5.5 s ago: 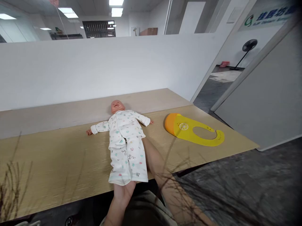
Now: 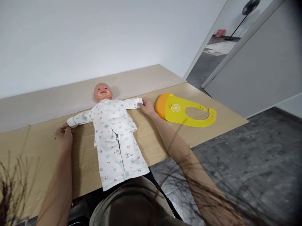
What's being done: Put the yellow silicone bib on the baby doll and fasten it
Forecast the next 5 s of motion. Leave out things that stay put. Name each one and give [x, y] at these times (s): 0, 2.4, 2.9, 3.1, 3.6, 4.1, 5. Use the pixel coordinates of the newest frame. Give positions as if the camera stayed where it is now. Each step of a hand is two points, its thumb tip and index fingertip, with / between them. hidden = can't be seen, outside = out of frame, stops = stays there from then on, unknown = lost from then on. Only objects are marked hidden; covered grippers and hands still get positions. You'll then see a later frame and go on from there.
right hand: [138, 104]/[140, 104] [144, 106]/[144, 106] [143, 106]/[144, 105] [144, 104]/[145, 103] [122, 93]/[121, 93] [117, 99]/[117, 102] [132, 101]/[132, 103]

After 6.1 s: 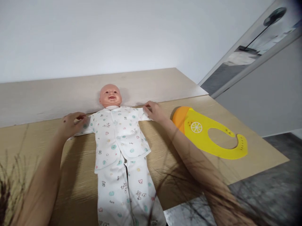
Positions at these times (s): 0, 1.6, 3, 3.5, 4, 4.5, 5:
left hand: [86, 120]/[86, 119] [86, 140]/[88, 141] [70, 136]/[67, 136] [71, 142]/[69, 145] [95, 164]/[96, 164] [86, 161]/[89, 165] [93, 160]/[93, 153]
right hand: [145, 107]/[144, 108] [156, 116]/[158, 112] [156, 125]/[154, 124] [154, 130]/[153, 130] unknown

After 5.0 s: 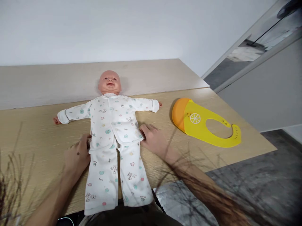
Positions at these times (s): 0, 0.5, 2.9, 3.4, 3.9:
yellow silicone bib with orange pocket: [199, 120] [199, 120] [162, 82] [116, 94] [122, 93]
left hand: [92, 144]/[91, 138] [85, 145]/[87, 138] unknown
right hand: [141, 136]/[141, 133] [142, 135]/[141, 134] [197, 55]/[192, 41] [133, 60]/[124, 49] [134, 61]/[125, 40]

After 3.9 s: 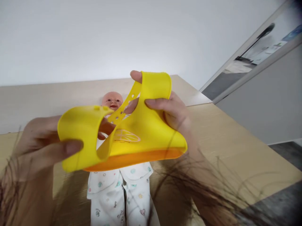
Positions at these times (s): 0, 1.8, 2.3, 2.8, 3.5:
yellow silicone bib with orange pocket: [130, 135] [114, 126] [114, 125] [114, 127] [115, 130]
left hand: [90, 132]/[96, 129] [98, 109]/[98, 109] [99, 110]/[100, 108] [97, 110]/[100, 107] [97, 108]/[99, 106]
right hand: [145, 101]/[132, 75] [129, 105]/[127, 106] [125, 108]/[123, 107] [124, 104]/[122, 106] [120, 103]/[119, 102]

